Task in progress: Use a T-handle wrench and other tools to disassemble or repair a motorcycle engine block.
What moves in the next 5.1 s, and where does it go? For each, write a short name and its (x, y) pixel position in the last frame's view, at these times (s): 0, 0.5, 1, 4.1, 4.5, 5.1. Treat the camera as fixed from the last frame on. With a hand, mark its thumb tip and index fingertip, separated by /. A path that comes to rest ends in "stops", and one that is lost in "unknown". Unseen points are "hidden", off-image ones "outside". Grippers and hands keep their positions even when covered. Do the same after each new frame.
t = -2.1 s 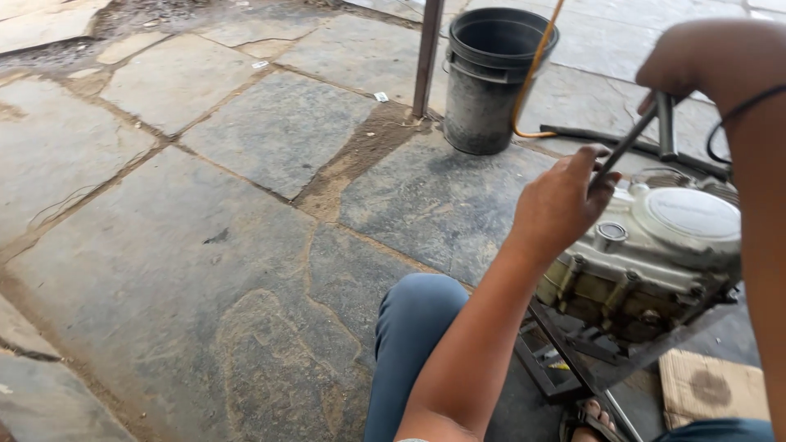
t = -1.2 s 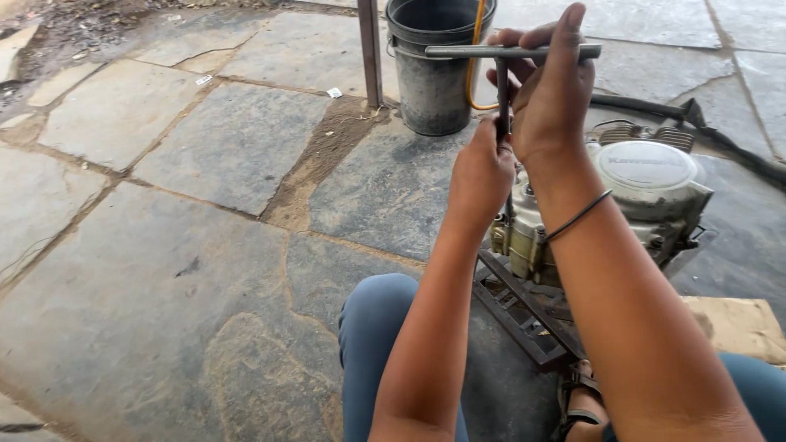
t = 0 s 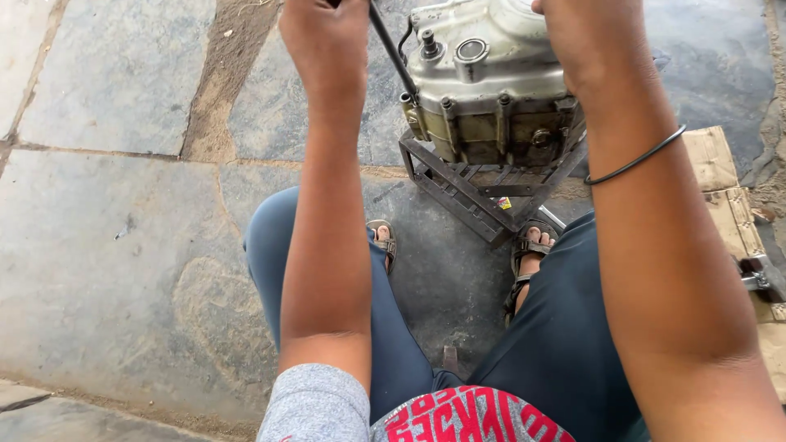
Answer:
metal T-handle wrench: (378, 25) (402, 38) (414, 49) hidden outside outside
right hand: outside/(535, 2) outside/(512, 15) (493, 2)/(495, 12) unknown

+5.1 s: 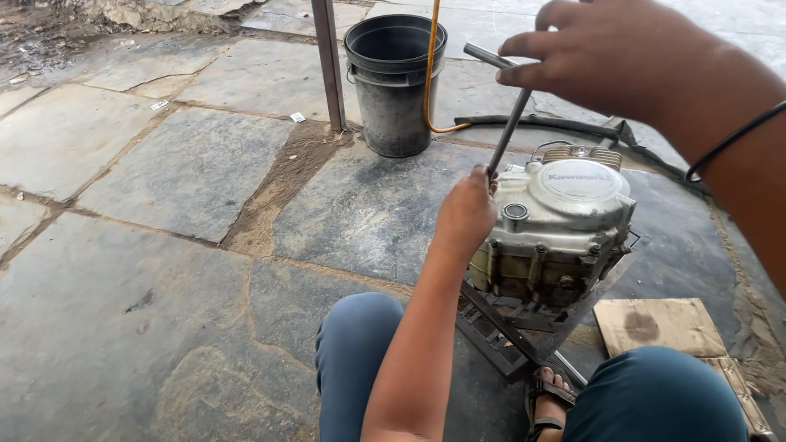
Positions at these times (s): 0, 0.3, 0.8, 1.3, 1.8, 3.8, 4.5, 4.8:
metal T-handle wrench: (507, 133) (502, 134) (514, 137) (495, 125) (501, 127) (513, 132) (511, 141) (504, 158)
right hand: (556, 70)/(513, 69) (541, 97)/(573, 80) (548, 68)/(510, 58) (537, 43)/(506, 26) (521, 86)/(548, 70) unknown

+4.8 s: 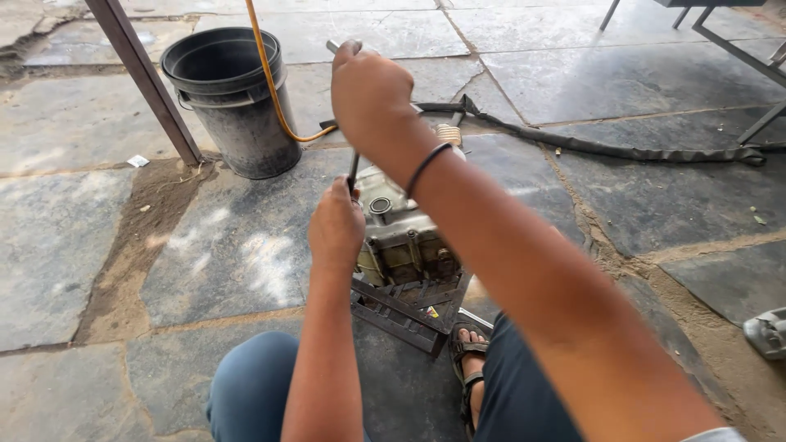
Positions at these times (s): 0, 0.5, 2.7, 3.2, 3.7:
metal T-handle wrench: (355, 162) (350, 155) (335, 196) (328, 173) (313, 178)
right hand: (372, 72)/(380, 39) (346, 101)/(314, 105) (320, 137)/(318, 141) (321, 106)/(325, 104) (276, 136)/(251, 96)

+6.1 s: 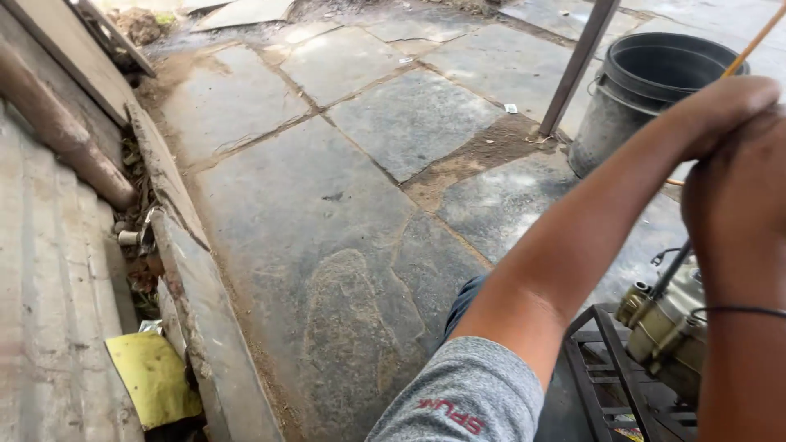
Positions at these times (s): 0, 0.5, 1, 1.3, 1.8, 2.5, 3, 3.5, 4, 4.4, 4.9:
metal T-handle wrench: (677, 262) (713, 226) (757, 185) (772, 182) (769, 206) outside (742, 297) outside outside outside outside

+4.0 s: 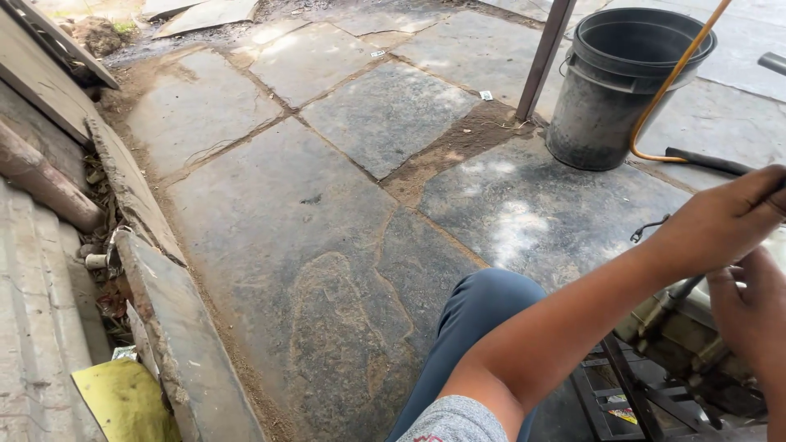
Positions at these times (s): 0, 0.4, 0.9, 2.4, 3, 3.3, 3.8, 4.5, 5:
metal T-handle wrench: (776, 203) (771, 213) (777, 215) outside outside outside outside outside outside
left hand: outside/(784, 195) outside/(784, 186) (780, 230)/outside (785, 242)/(766, 218) (765, 249)/(757, 220) outside/(758, 229) (782, 262)/(782, 236) outside outside
right hand: (711, 265)/(719, 253) (716, 261)/(720, 269) (725, 260)/(716, 266) (711, 265)/(721, 261) (720, 265)/(729, 260) (742, 256)/(740, 249) (740, 257)/(752, 248) (747, 267)/(779, 249) (745, 274)/(754, 262)

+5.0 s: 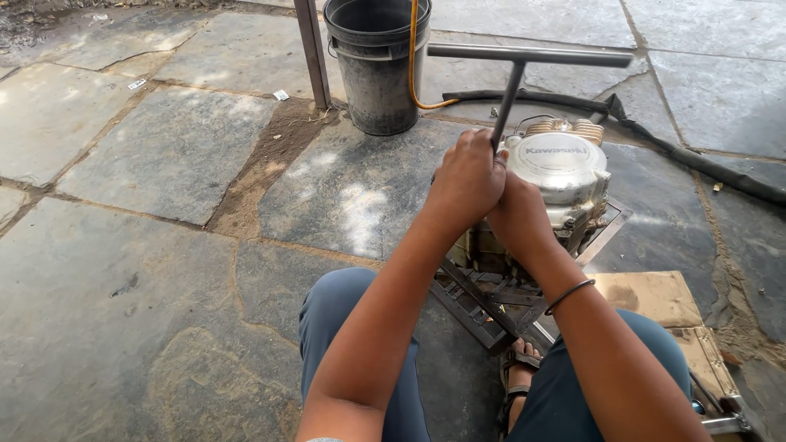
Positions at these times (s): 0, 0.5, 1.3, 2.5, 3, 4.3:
metal T-handle wrench: (501, 120) (498, 115) (463, 136) (489, 115) (480, 137) (468, 131)
left hand: (503, 160)/(493, 138) (499, 161)/(490, 141) (427, 44)/(469, 94) (490, 95)/(493, 97) (447, 85)/(449, 77) (434, 44)/(463, 38)
right hand: (487, 193)/(489, 181) (489, 184)/(492, 169) (512, 166)/(517, 144) (441, 60)/(493, 71) (471, 20)/(491, 61) (473, 48)/(512, 60)

